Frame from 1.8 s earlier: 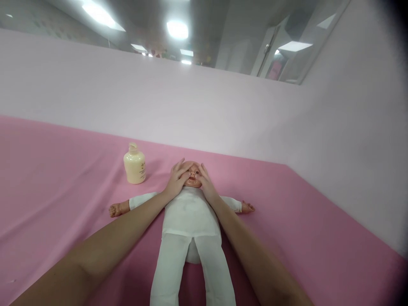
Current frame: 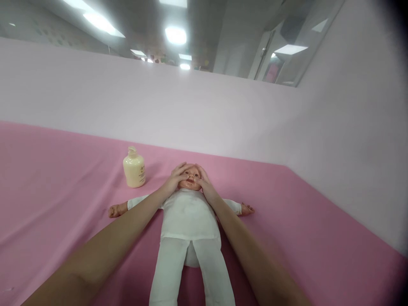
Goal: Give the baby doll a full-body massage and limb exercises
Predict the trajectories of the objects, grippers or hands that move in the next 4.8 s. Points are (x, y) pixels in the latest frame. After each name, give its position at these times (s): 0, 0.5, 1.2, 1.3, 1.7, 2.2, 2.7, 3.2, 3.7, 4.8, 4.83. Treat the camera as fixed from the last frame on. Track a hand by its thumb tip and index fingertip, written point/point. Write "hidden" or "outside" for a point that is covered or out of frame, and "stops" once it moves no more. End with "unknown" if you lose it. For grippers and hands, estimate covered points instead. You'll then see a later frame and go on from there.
left hand: (188, 175)/(192, 166) (185, 172)/(183, 162) (184, 172)/(182, 163) (185, 172)/(183, 163) (180, 168)/(183, 163) (182, 167)/(183, 164) (180, 166)/(183, 163) (188, 176)/(184, 163) (183, 171)/(184, 163) (182, 169)/(183, 162) (182, 168)/(183, 162)

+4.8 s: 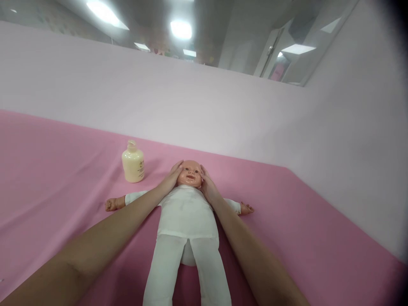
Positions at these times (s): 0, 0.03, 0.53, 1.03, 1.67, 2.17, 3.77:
left hand: (183, 165)/(184, 159) (182, 165)/(184, 159) (190, 175)/(183, 159) (181, 164)/(184, 159) (191, 177)/(182, 159) (181, 163)/(184, 158) (190, 178)/(182, 160)

